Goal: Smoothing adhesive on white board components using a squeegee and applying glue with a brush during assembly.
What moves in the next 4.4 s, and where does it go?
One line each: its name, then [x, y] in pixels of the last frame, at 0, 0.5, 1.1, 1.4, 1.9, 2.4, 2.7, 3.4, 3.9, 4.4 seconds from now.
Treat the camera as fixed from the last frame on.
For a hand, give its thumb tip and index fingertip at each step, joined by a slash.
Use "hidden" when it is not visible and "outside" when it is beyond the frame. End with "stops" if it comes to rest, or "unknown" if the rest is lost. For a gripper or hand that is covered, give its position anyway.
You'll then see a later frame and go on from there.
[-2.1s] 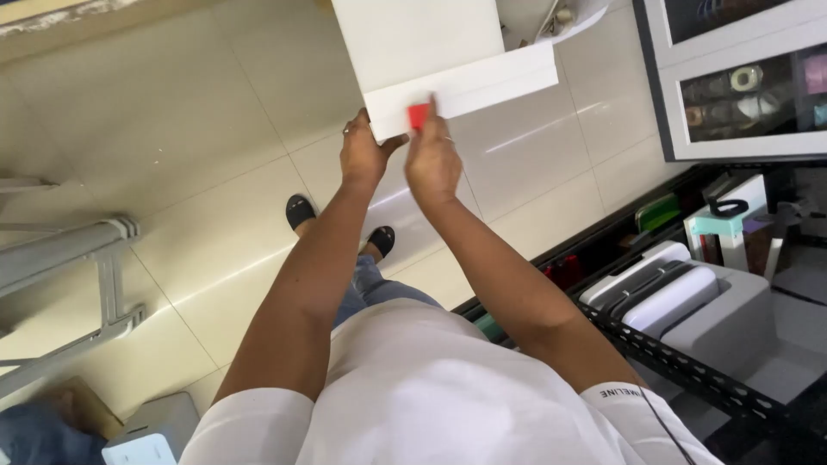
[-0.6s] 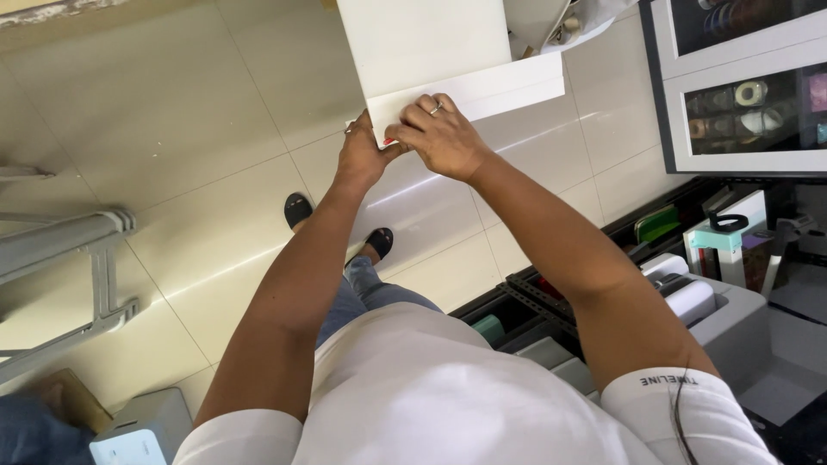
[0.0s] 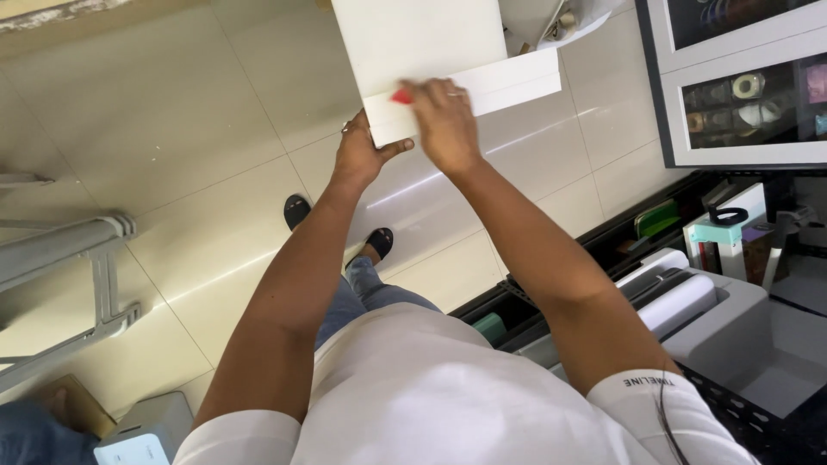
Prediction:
red plastic squeegee: [403, 97] [431, 106] [562, 79] [589, 149] [539, 69] [445, 34] [485, 43] stops
white cardboard box lid: [465, 94] [467, 94] [473, 95] [472, 108] [244, 391] hidden hidden hidden hidden hidden
left hand: [413, 143]/[381, 107] [409, 146]/[380, 116] [408, 149]/[385, 131] [409, 168]/[399, 149] [257, 329]/[246, 294] outside unknown
right hand: [420, 114]/[399, 85] [441, 121]/[447, 105] [566, 90]/[590, 69] [594, 140]/[617, 131] [523, 81]/[546, 41] [241, 59]/outside outside outside outside outside

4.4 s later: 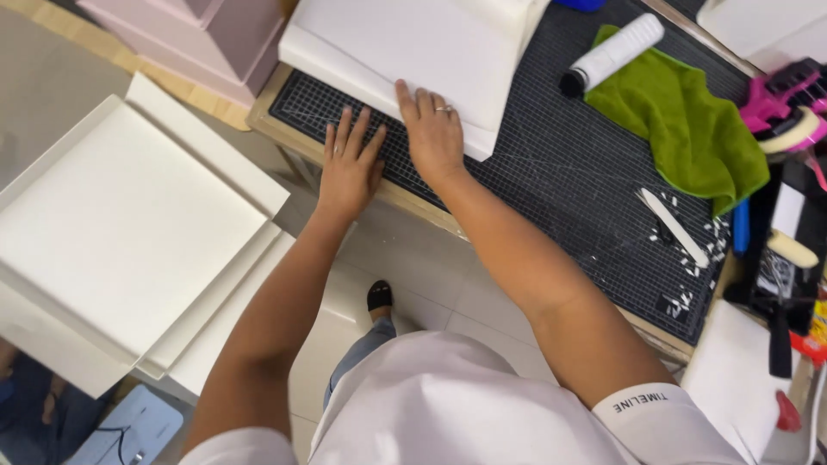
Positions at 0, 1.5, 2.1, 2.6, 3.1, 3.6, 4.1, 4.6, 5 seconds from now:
red plastic squeegee: outside outside outside outside [727, 429] [743, 424] stops
white cardboard box lid: [416, 49] [671, 222] hidden hidden hidden hidden hidden hidden hidden
white cardboard box lid: [125, 232] [484, 275] outside outside outside outside outside outside outside
left hand: [379, 161]/[384, 127] [525, 416]/[524, 348] outside/[684, 444] outside/[644, 446] outside/[651, 458] outside/[661, 451] outside outside outside
right hand: [413, 119]/[402, 83] [579, 389]/[601, 356] outside outside [749, 456]/[753, 435] outside outside outside outside

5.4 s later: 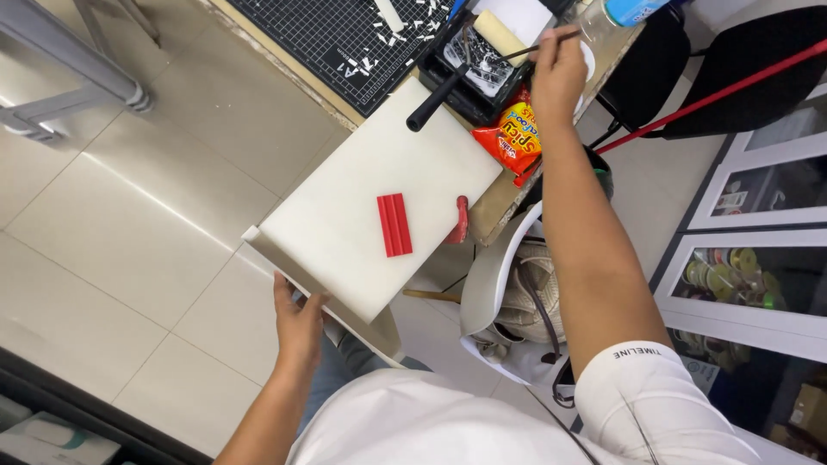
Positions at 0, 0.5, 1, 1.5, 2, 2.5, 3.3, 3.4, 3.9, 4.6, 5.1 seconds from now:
white cardboard box lid: [323, 301] [315, 306] [307, 316] [305, 322] [308, 312] [306, 313] [316, 305] [316, 311] [314, 314] [327, 314] [321, 314]
thin dark glue brush: [543, 45] [551, 59] [267, 284] [268, 304] [325, 355] [371, 386] [428, 363] [449, 338] [625, 58] [562, 13] [549, 56]
left hand: [321, 294]/[290, 265] [298, 294]/[291, 279] [281, 302]/[271, 294] [280, 309]/[274, 298] [286, 300]/[289, 290] [294, 306]/[291, 294] [314, 305]/[302, 291] [315, 305]/[300, 293] [317, 312]/[311, 300] stops
right hand: [550, 34]/[542, 39] [566, 47]/[553, 49] [283, 261]/[277, 264] [275, 286]/[274, 286] [332, 341]/[331, 342] [371, 374]/[367, 373] [436, 349]/[422, 355] [458, 313]/[444, 320] [616, 51]/[604, 54] [553, 4]/[552, 15] [529, 53]/[521, 68]

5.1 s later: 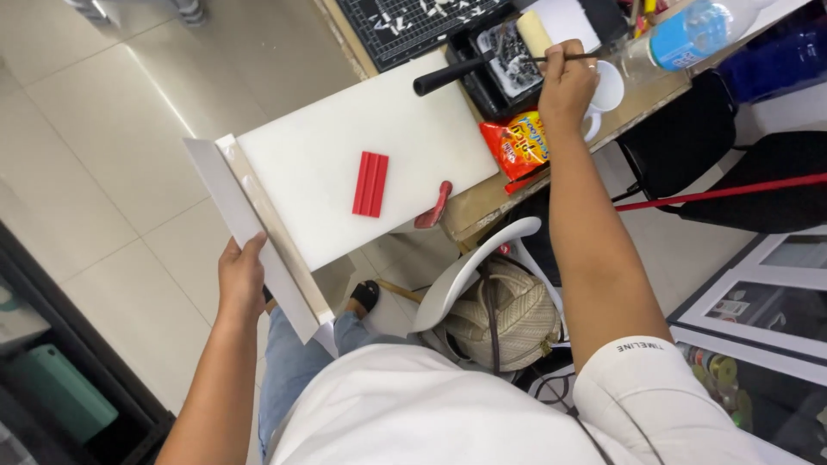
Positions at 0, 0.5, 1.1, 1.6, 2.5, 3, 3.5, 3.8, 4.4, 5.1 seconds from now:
thin dark glue brush: [569, 57] [552, 125] [286, 309] [307, 364] [326, 379] [359, 328] [356, 328] [364, 321] [322, 348] [319, 353]
left hand: [258, 236]/[261, 226] [254, 240]/[254, 235] [243, 246]/[254, 242] stops
right hand: [552, 52]/[541, 67] [532, 111]/[514, 112] [265, 304]/[268, 307] [289, 354]/[289, 356] [303, 373]/[302, 370] [349, 320]/[344, 328] [344, 317]/[338, 328] [351, 312]/[346, 322] [309, 342]/[301, 337] [306, 347]/[302, 346]

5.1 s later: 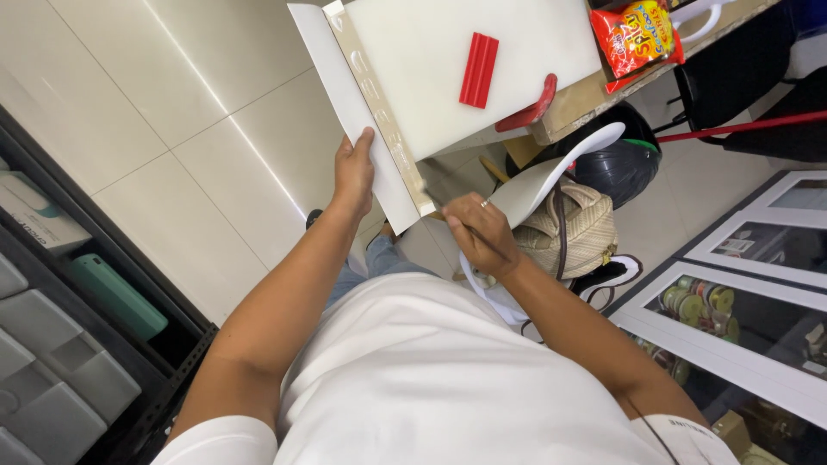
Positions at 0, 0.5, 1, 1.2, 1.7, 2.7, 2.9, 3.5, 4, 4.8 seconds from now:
thin dark glue brush: [463, 223] [470, 220] [463, 214] [483, 217] [450, 182] outside outside outside [422, 136] [407, 123]
right hand: [451, 217]/[443, 218] [446, 205]/[440, 207] [450, 209]/[441, 209] [454, 204]/[446, 207] [424, 171]/[418, 174] outside outside outside [400, 121]/[399, 132] [391, 124]/[388, 127]

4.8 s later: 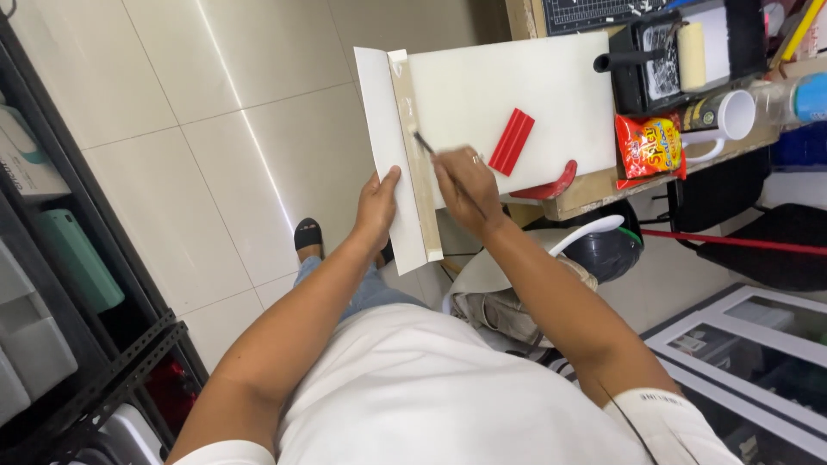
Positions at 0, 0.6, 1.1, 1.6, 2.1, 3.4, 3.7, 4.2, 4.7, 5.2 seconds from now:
thin dark glue brush: [451, 176] [483, 207] [487, 119] [463, 144] [456, 140] [432, 106] [430, 88] [444, 112] [503, 153] [723, 78]
right hand: [436, 173]/[432, 175] [461, 196]/[455, 207] [469, 117]/[463, 135] [442, 134]/[437, 141] [441, 133]/[435, 138] [420, 94]/[417, 102] [420, 81]/[412, 88] [430, 102]/[427, 112] [501, 134]/[488, 146] [726, 68]/[713, 73]

